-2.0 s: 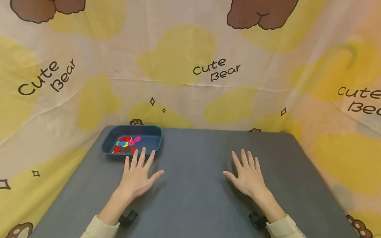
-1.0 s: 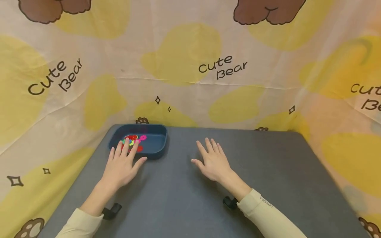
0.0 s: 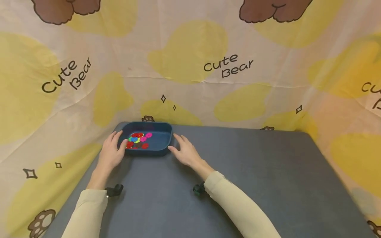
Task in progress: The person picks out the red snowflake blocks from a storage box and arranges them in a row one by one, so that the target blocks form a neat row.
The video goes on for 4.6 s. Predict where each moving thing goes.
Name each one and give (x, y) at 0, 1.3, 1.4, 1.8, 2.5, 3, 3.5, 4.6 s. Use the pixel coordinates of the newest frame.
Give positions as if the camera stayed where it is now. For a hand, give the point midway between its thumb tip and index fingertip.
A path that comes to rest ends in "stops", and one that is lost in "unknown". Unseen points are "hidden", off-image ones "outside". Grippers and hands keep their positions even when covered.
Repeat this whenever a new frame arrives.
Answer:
dark blue storage box: (145, 138) (149, 141) (151, 141) (158, 142) (175, 143) (191, 148) (201, 152) (200, 156)
left hand: (121, 136) (123, 142) (125, 143) (131, 144) (148, 145) (163, 150) (173, 154) (174, 156)
right hand: (169, 141) (168, 142) (169, 143) (177, 144) (197, 148) (213, 153) (224, 157) (223, 151)

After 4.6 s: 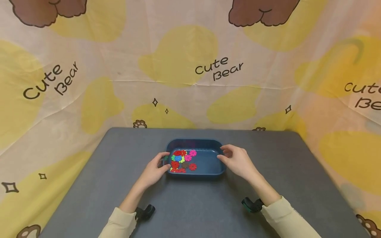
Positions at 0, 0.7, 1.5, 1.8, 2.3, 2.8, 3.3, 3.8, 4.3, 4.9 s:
red snowflake block: (193, 167) (193, 167) (193, 167) (190, 168) (190, 168) (191, 164) (201, 159) (218, 151) (231, 146) (228, 149)
right hand: (217, 153) (190, 160) (187, 170) (188, 170) (188, 169) (188, 165) (198, 161) (216, 152) (229, 146) (226, 150)

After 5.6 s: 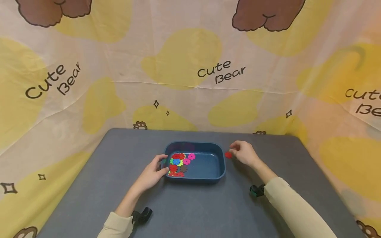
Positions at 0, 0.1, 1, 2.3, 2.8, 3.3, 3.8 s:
red snowflake block: (180, 175) (180, 175) (180, 175) (180, 175) (180, 173) (183, 170) (188, 166)
right hand: (228, 149) (227, 149) (194, 155) (177, 175) (178, 175) (179, 171) (184, 167)

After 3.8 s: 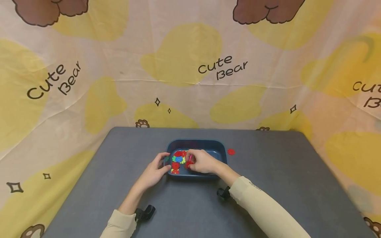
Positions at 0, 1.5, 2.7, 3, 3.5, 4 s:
red snowflake block: (189, 164) (238, 148) (239, 153) stops
right hand: (186, 165) (236, 149) (236, 144) (230, 141) (211, 145) (189, 153)

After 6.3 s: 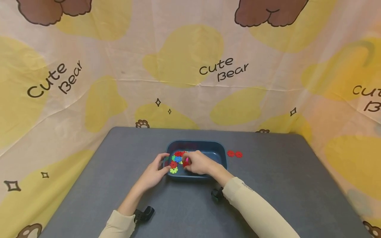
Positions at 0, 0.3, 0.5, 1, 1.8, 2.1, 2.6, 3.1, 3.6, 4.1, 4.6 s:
red snowflake block: (186, 163) (196, 158) (203, 156) (220, 149) (242, 150) (246, 153) stops
right hand: (181, 166) (191, 162) (197, 159) (215, 151) (238, 151) (242, 154) (244, 154) (239, 151) (222, 150) (203, 153) (191, 155)

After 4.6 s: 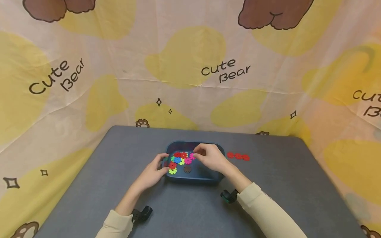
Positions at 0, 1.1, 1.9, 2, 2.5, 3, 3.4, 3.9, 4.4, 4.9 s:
red snowflake block: (173, 166) (173, 166) (177, 164) (180, 164) (189, 160) (200, 158) (212, 155) (231, 154) (246, 153) (254, 157)
right hand: (191, 156) (169, 164) (173, 166) (175, 165) (186, 162) (197, 158) (209, 155) (231, 154) (244, 153) (252, 156)

